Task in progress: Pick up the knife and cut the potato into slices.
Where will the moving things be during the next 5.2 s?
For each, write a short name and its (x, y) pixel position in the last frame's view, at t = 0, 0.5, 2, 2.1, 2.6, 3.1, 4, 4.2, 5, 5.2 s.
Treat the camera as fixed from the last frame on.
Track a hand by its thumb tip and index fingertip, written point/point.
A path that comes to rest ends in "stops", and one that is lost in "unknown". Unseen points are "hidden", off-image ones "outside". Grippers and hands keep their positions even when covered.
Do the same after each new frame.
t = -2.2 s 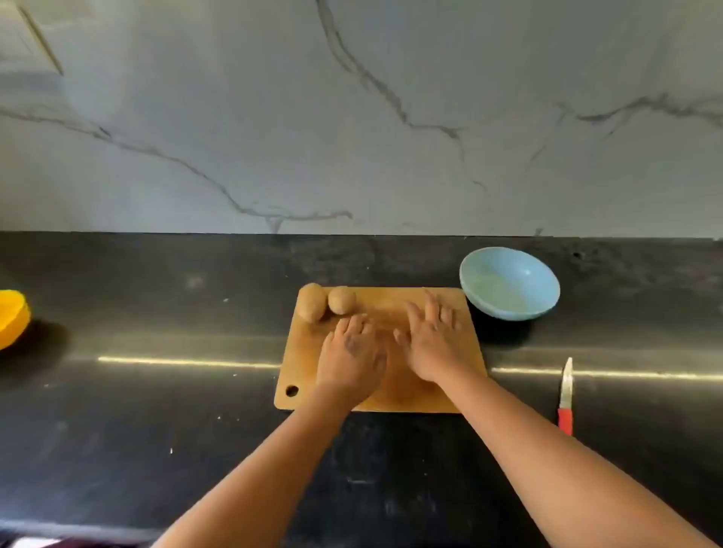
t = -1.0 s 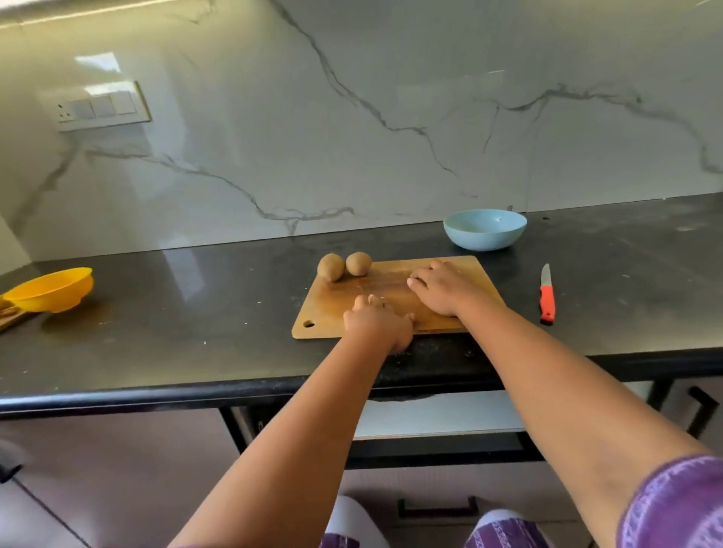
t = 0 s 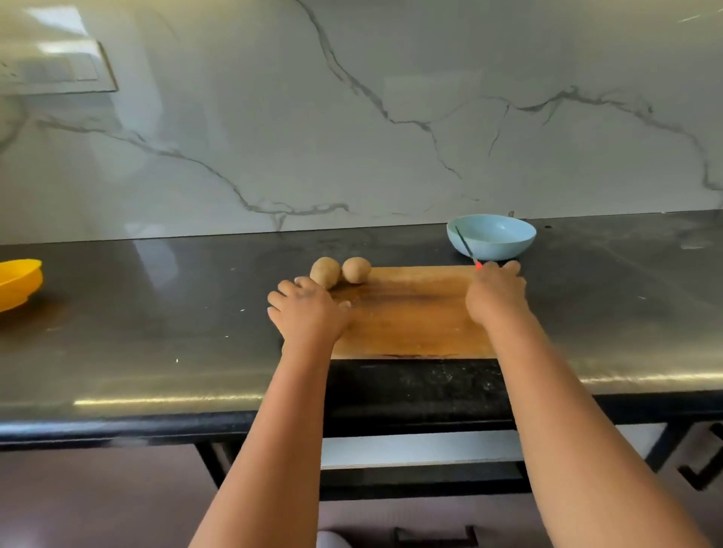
knife with red handle: (472, 255) (441, 256) (436, 291) (429, 286) (438, 300) (414, 269) (425, 282) (422, 278) (426, 282) (414, 268)
small round potato: (356, 270) (356, 270) (403, 284) stops
left hand: (345, 299)/(300, 286) (347, 310)/(292, 299) (414, 281)/(405, 263) (415, 284)/(406, 264) (417, 283)/(407, 263) (412, 283)/(407, 267) (416, 286)/(402, 264) (417, 288)/(404, 267) (413, 290)/(403, 265) (414, 292)/(405, 271)
right hand: (493, 287)/(495, 271) (458, 279)/(456, 270) (447, 303)/(445, 309) (442, 304)/(439, 305) (461, 315)/(457, 319) (422, 301)/(427, 295) (437, 301)/(436, 303) (433, 309)/(433, 300) (439, 304)/(434, 301) (429, 301)/(427, 300)

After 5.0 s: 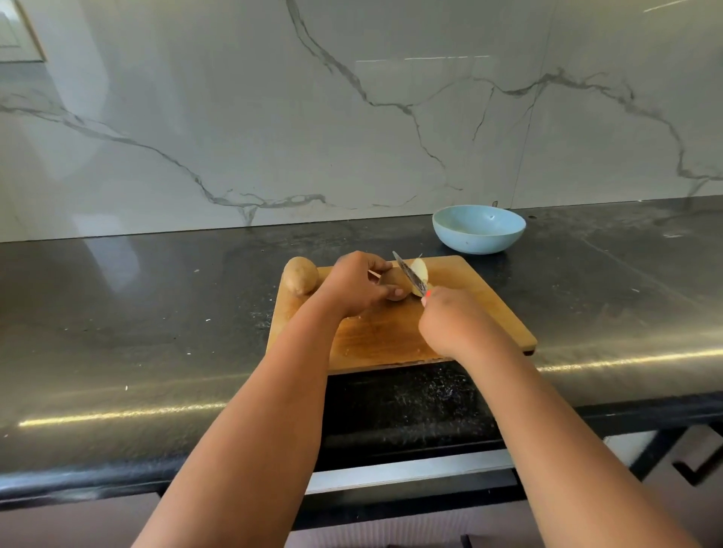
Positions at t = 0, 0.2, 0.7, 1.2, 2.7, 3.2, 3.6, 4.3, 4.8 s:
knife with red handle: (415, 280) (402, 266) (430, 306) (415, 285) (420, 287) (415, 282) (410, 275) (440, 317) (421, 291)
right hand: (432, 306)/(425, 302) (421, 302)/(418, 301) (455, 318)/(451, 333) (433, 299)/(428, 292) (436, 301)/(431, 298) (429, 296)/(426, 291) (424, 291)/(415, 285) (465, 324)/(454, 322) (440, 308)/(434, 296)

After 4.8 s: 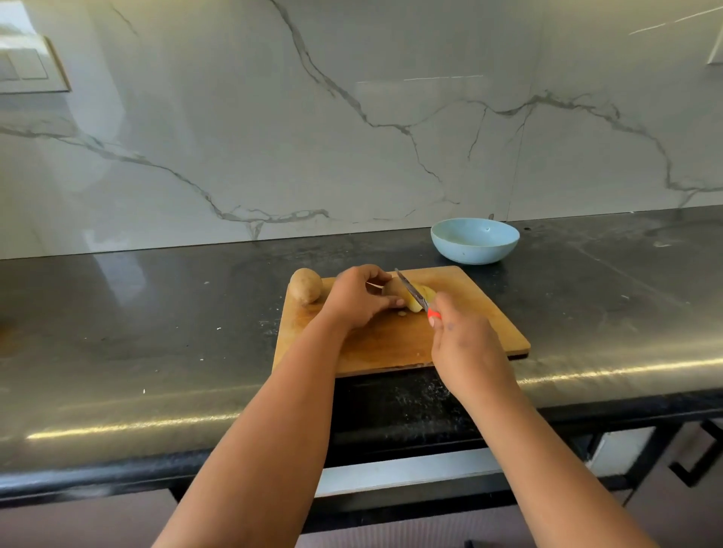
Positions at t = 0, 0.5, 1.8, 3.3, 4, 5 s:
knife with red handle: (419, 298) (403, 283) (432, 308) (426, 292) (409, 294) (401, 282)
small round potato: (398, 293) (393, 293) (389, 293) (379, 292) (386, 291) (388, 290)
left hand: (404, 300)/(390, 277) (401, 303)/(388, 280) (403, 297)/(388, 274) (381, 267)/(379, 269) (389, 272)/(388, 270) (389, 267)/(384, 269)
right hand: (437, 314)/(432, 303) (418, 290)/(411, 284) (452, 311)/(444, 314) (440, 310)/(436, 303) (424, 303)/(417, 305) (414, 296)/(408, 287)

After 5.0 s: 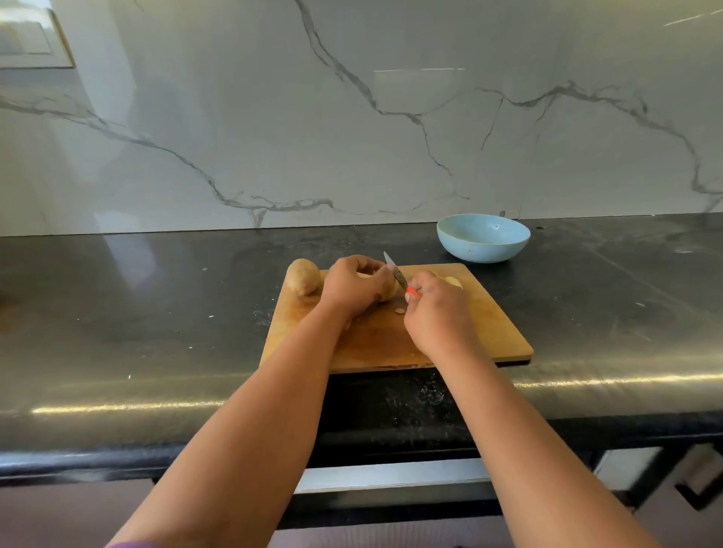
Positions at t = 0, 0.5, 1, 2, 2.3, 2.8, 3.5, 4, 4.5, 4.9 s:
knife with red handle: (400, 278) (401, 293) (416, 284) (422, 304) (401, 287) (392, 270) (416, 316) (405, 284) (396, 288) (394, 282)
left hand: (389, 261)/(385, 263) (391, 269)/(386, 265) (383, 271)/(383, 267) (380, 274)/(385, 266) (378, 264)/(385, 265) (384, 269)/(396, 273) (377, 267)/(380, 264) (376, 268)/(378, 261) (378, 267)/(388, 272) (382, 263)/(386, 269)
right hand: (412, 293)/(407, 284) (407, 305)/(403, 290) (431, 295)/(425, 301) (441, 310)/(435, 310) (415, 303)/(409, 298) (408, 293)/(406, 265) (442, 328)/(433, 322) (418, 299)/(422, 291) (414, 308)/(409, 299) (409, 304)/(405, 283)

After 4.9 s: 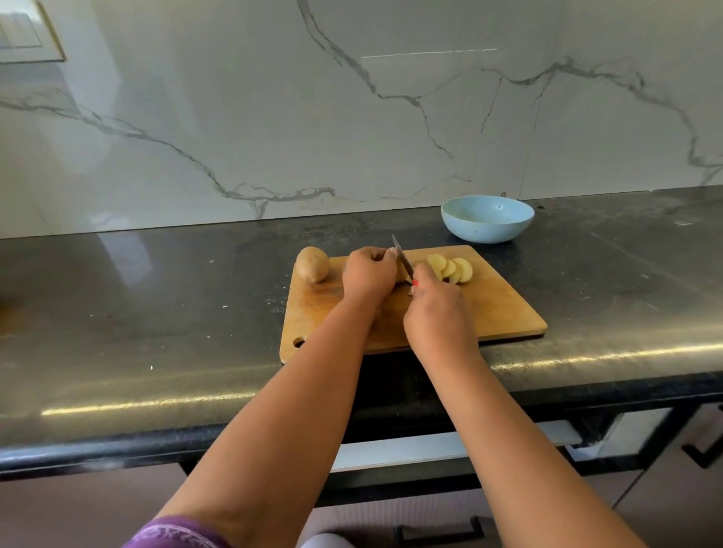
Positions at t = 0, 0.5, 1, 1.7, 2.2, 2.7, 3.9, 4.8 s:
knife with red handle: (407, 263) (404, 264) (396, 252) (386, 250) (407, 286) (443, 291) (462, 226) (446, 210)
small round potato: (399, 269) (399, 271) (394, 263) (390, 262) (400, 267) (391, 274) (449, 266) (433, 271)
left hand: (392, 246)/(395, 252) (388, 249)/(394, 248) (390, 251)/(399, 257) (388, 253)/(390, 253) (389, 253)/(386, 254) (380, 258)/(376, 251) (460, 280)/(433, 249) (332, 264)/(298, 259)
right hand: (423, 283)/(418, 264) (422, 284)/(421, 266) (417, 271)/(409, 259) (408, 273)/(403, 260) (418, 309)/(417, 287) (462, 293)/(458, 295) (477, 237)/(475, 245) (449, 228)/(438, 236)

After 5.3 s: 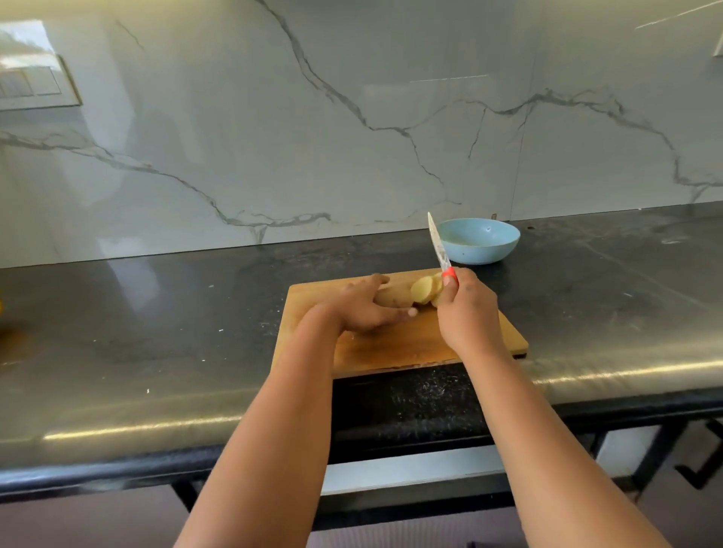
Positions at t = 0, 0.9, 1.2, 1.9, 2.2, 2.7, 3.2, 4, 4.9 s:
knife with red handle: (441, 251) (399, 289) (398, 306) (392, 287) (403, 310) (401, 304) (394, 286) (404, 287) (412, 305)
larger oval potato: (391, 297) (380, 294) (380, 295) (375, 294) stops
left hand: (414, 308)/(390, 278) (387, 299)/(379, 277) (387, 300)/(376, 276) (385, 302)/(373, 275) stops
right hand: (451, 270)/(446, 276) (418, 318)/(415, 310) (421, 329)/(418, 316) (413, 325)/(411, 305) (426, 332)/(419, 336) (420, 329)/(419, 326) (410, 320)/(411, 308) (430, 314)/(427, 315) (433, 318)/(429, 336)

